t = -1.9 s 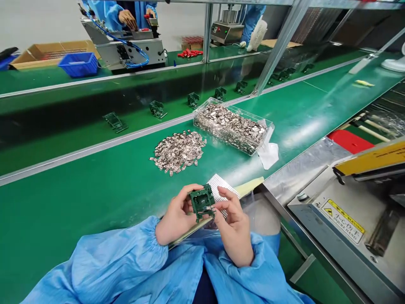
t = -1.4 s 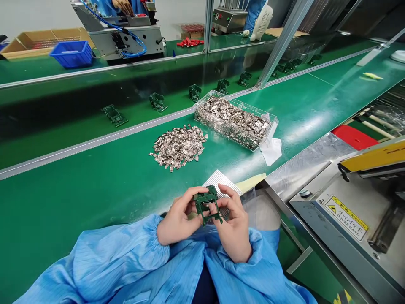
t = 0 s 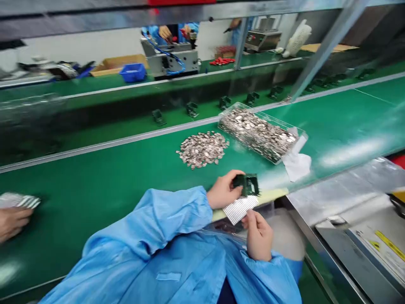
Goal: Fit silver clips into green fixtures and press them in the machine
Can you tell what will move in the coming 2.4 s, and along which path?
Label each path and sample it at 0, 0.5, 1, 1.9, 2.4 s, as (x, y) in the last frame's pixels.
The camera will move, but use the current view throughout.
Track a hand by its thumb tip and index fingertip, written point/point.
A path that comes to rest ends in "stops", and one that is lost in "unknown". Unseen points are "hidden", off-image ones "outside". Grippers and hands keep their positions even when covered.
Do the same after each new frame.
green plastic fixture: (247, 184) (234, 181) (222, 179) (224, 197) (243, 215)

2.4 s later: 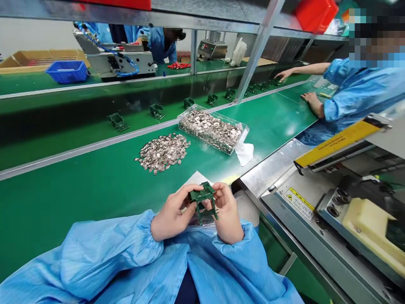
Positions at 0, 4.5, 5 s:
green plastic fixture: hidden (59, 168) (99, 180)
left hand: (198, 203)/(204, 191) (65, 167)/(36, 164) (110, 195)/(80, 168)

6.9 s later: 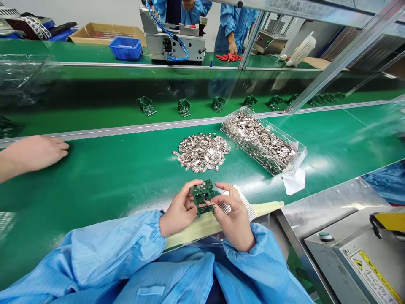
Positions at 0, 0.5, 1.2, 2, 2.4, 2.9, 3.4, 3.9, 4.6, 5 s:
green plastic fixture: (204, 196) (206, 201) (214, 214) (248, 196) (248, 194) (247, 193) (247, 192) (247, 197) (253, 223) (258, 229)
left hand: (207, 206)/(203, 184) (204, 204)/(206, 189) (211, 213)/(214, 196) (251, 201)/(247, 184) (248, 200)/(246, 182) (247, 200)/(246, 182) (244, 199)/(245, 181) (251, 203)/(246, 184) (246, 225)/(250, 205) (255, 231)/(260, 210)
right hand: (212, 201)/(210, 205) (211, 201)/(210, 206) (214, 214)/(218, 219) (250, 222)/(241, 231) (245, 227)/(237, 234) (255, 232)/(246, 232) (249, 230)/(246, 238) (265, 236)/(263, 237) (255, 223)/(254, 227) (264, 238)/(279, 215)

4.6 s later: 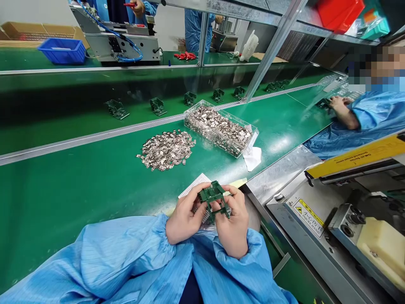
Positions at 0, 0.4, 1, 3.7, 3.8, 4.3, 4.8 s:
green plastic fixture: hidden outside hidden (110, 114) stops
green plastic fixture: (214, 200) (216, 203) outside hidden hidden hidden hidden
green plastic fixture: hidden hidden hidden outside outside outside (89, 181)
small silver clip: hidden hidden hidden (182, 160) (183, 161) (183, 163) (184, 168)
left hand: (208, 203)/(210, 186) (214, 206)/(218, 187) outside (94, 119)/(69, 110) (63, 127)/(37, 120) outside (108, 187)/(83, 177)
right hand: (215, 200)/(215, 204) (222, 209)/(232, 187) unknown

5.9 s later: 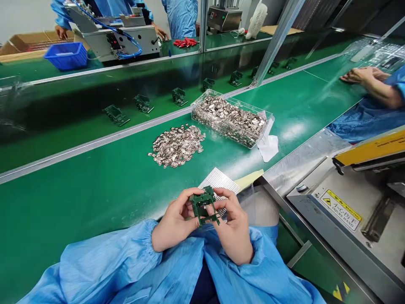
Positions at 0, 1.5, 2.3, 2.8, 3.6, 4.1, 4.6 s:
green plastic fixture: (204, 205) (201, 189) (219, 173) (229, 192) (228, 195) (256, 211) (362, 284)
left hand: (209, 221)/(204, 195) (202, 193)/(196, 181) (223, 179)/(214, 166) (229, 198)/(225, 181) (226, 198)/(221, 185) (250, 214)/(252, 199) (345, 280)/(365, 248)
right hand: (209, 207)/(209, 212) (247, 206)/(242, 203) (230, 202)/(230, 208) (239, 201)/(237, 200) (233, 195)/(232, 195) (254, 209)/(260, 199) outside/(393, 281)

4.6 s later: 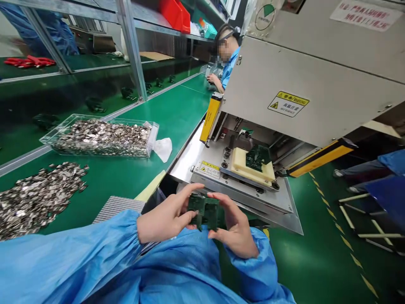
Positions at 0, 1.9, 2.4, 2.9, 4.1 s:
green plastic fixture: (258, 157) (150, 183) outside outside outside

